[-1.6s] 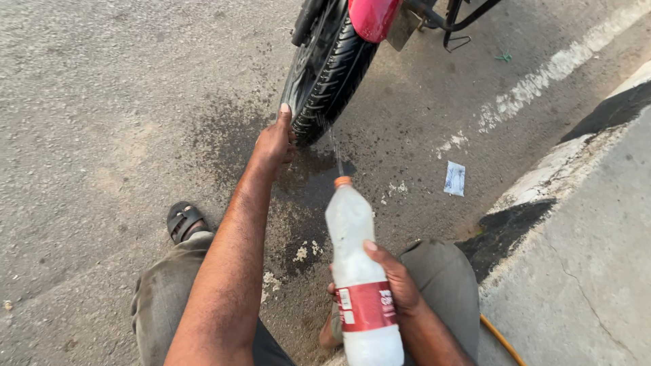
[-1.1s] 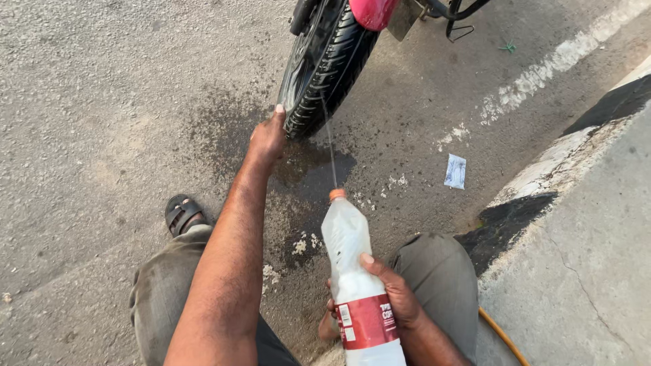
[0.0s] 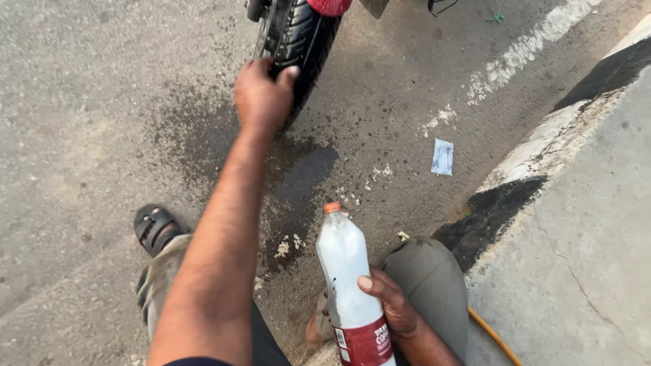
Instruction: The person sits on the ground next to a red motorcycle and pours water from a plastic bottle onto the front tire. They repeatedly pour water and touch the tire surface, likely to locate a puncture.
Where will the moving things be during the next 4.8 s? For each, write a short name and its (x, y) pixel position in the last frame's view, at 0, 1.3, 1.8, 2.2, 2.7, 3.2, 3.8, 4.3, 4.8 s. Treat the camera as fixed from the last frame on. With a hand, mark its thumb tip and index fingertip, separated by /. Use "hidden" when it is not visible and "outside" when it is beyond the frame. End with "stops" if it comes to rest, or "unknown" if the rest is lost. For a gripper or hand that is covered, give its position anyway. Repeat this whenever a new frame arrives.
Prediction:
plastic water bottle with red label and orange cap: (353, 299) (359, 315) (370, 309) (368, 310) (374, 312) (377, 314) (376, 313) (373, 290) (375, 296)
motorcycle front wheel with black tire: (298, 46) (305, 49) (302, 51) (301, 49) (302, 53) (300, 61) (293, 59) (292, 57) (298, 40)
left hand: (296, 73)/(273, 69) (259, 80)/(262, 89) (259, 83)/(262, 93) (259, 82)/(261, 90) (257, 84)/(260, 91) (258, 87)/(260, 92) (270, 110)/(257, 97) (291, 119)/(266, 110) (312, 69)/(282, 64)
right hand: (366, 276)/(335, 280) (369, 284)/(336, 298) (379, 279)/(348, 295) (377, 284)/(347, 301) (385, 283)/(353, 296) (386, 283)/(355, 299) (383, 284)/(354, 296) (390, 265)/(353, 260) (392, 274)/(350, 268)

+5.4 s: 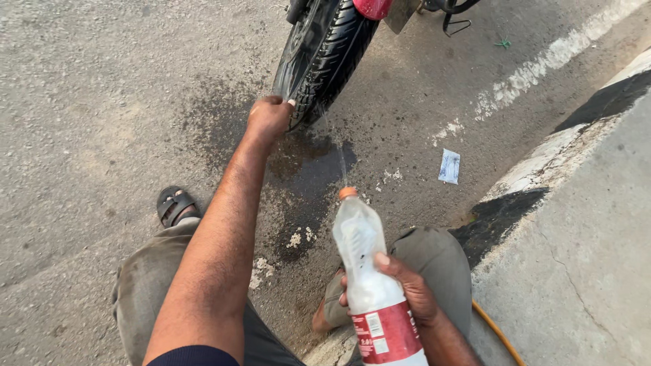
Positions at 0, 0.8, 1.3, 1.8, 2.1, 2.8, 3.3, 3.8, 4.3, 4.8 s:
plastic water bottle with red label and orange cap: (373, 284) (365, 289) (365, 297) (367, 308) (377, 303) (379, 298) (369, 304) (363, 289) (371, 294) (372, 288)
motorcycle front wheel with black tire: (323, 59) (319, 56) (318, 59) (318, 64) (317, 66) (315, 66) (304, 64) (301, 72) (312, 70) (322, 56)
left hand: (292, 104)/(281, 99) (280, 107)/(278, 95) (277, 112)/(275, 96) (283, 108)/(275, 96) (281, 109)/(273, 98) (278, 114)/(271, 102) (287, 128)/(267, 101) (301, 125)/(266, 110) (289, 64)/(280, 67) (283, 89)/(275, 93)
right hand: (381, 259)/(349, 269) (374, 266)/(341, 280) (371, 273)/(342, 282) (373, 280)/(349, 289) (381, 278)/(356, 284) (384, 269)/(355, 274) (373, 279)/(349, 284) (368, 270)/(346, 261) (383, 274)/(348, 269) (377, 260)/(347, 263)

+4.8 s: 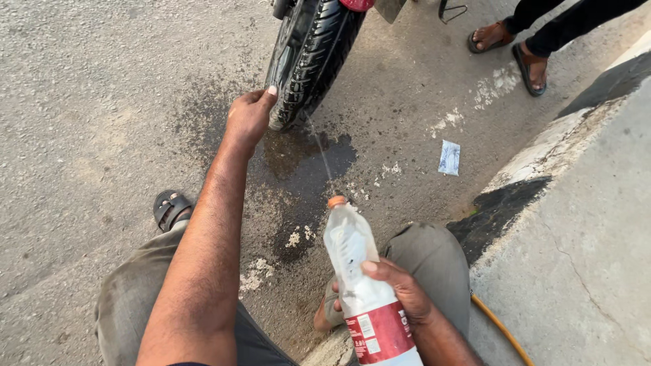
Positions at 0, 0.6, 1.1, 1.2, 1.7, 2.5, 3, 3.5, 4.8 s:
plastic water bottle with red label and orange cap: (366, 290) (381, 287) (380, 291) (378, 291) (363, 307) (376, 303) (388, 293) (375, 310) (373, 309)
left hand: (274, 89)/(266, 93) (280, 120)/(278, 94) (280, 123)/(277, 94) (281, 123)/(277, 94) (281, 120)/(275, 90) (277, 123)/(274, 90) (277, 123)/(273, 90) (271, 119)/(264, 92) (267, 117)/(260, 96)
right hand: (371, 262)/(341, 264) (388, 265)/(357, 265) (386, 269)/(356, 267) (383, 270)/(353, 268) (369, 282)/(344, 286) (380, 282)/(355, 281) (397, 272)/(365, 271) (380, 287)/(355, 287) (373, 284)/(351, 281)

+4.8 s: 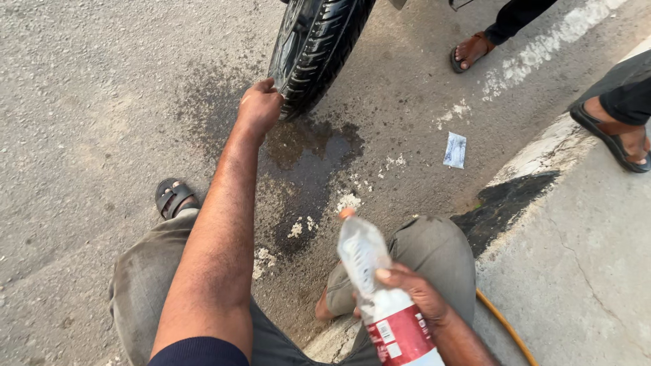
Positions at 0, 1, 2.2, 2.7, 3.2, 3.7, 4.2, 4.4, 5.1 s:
plastic water bottle with red label and orange cap: (382, 296) (390, 284) (382, 277) (378, 295) (381, 294) (383, 289) (386, 280) (374, 289) (380, 285)
motorcycle front wheel with black tire: (318, 49) (314, 51) (316, 62) (318, 47) (314, 53) (320, 48) (310, 46) (310, 49) (311, 53)
left hand: (278, 102)/(270, 81) (301, 104)/(275, 84) (305, 62)/(294, 52) (276, 112)/(285, 73) (270, 110)/(263, 79) (273, 105)/(263, 81) (268, 111)/(268, 81) (270, 111)/(270, 79) (270, 105)/(267, 77)
right hand: (384, 272)/(360, 269) (398, 263)/(363, 260) (389, 257)/(355, 256) (385, 272)/(357, 271) (387, 268)/(359, 271) (385, 268)/(355, 266) (392, 259)/(362, 255) (380, 263)/(351, 263) (384, 264)/(357, 261)

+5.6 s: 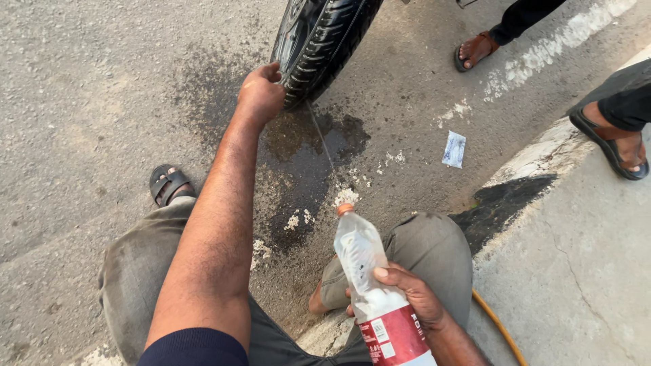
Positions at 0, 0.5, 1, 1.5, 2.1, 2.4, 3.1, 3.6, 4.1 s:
plastic water bottle with red label and orange cap: (376, 294) (389, 280) (385, 272) (438, 174) (637, 81) (641, 70) (574, 72) (563, 67) (540, 62)
motorcycle front wheel with black tire: (323, 43) (324, 38) (323, 31) outside outside outside (394, 35) (370, 51) (362, 53)
left hand: (277, 91)/(276, 62) (276, 89)/(275, 61) (294, 90)/(283, 82) (526, 143)/(485, 120) outside (296, 109)/(270, 98) (289, 135)/(272, 97) stops
right hand: (383, 270)/(357, 271) (394, 259)/(366, 255) (402, 247)/(364, 237) (421, 186)/(449, 159) outside/(640, 48) outside/(637, 38) (580, 92)/(582, 51) (610, 112)/(579, 64) (596, 92)/(556, 66)

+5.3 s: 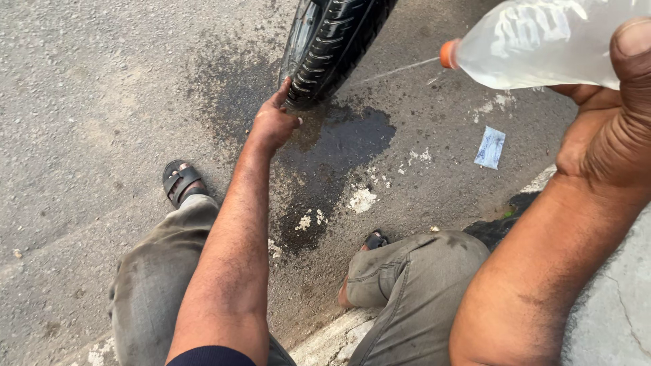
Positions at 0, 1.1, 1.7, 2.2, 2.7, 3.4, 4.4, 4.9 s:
plastic water bottle with red label and orange cap: (580, 41) outside (650, 26) outside outside outside hidden hidden
motorcycle front wheel with black tire: (334, 45) (407, 6) outside (397, 3) (389, 4) (383, 2) (386, 13) (372, 19)
left hand: (299, 123)/(288, 75) (301, 119)/(288, 77) (319, 100)/(312, 45) (323, 62)/(317, 41) (291, 31)/(301, 43) (291, 6)/(303, 9) (291, 27)/(294, 49) (284, 20)/(295, 46)
right hand: (611, 56)/(605, 18) outside outside outside outside outside unknown

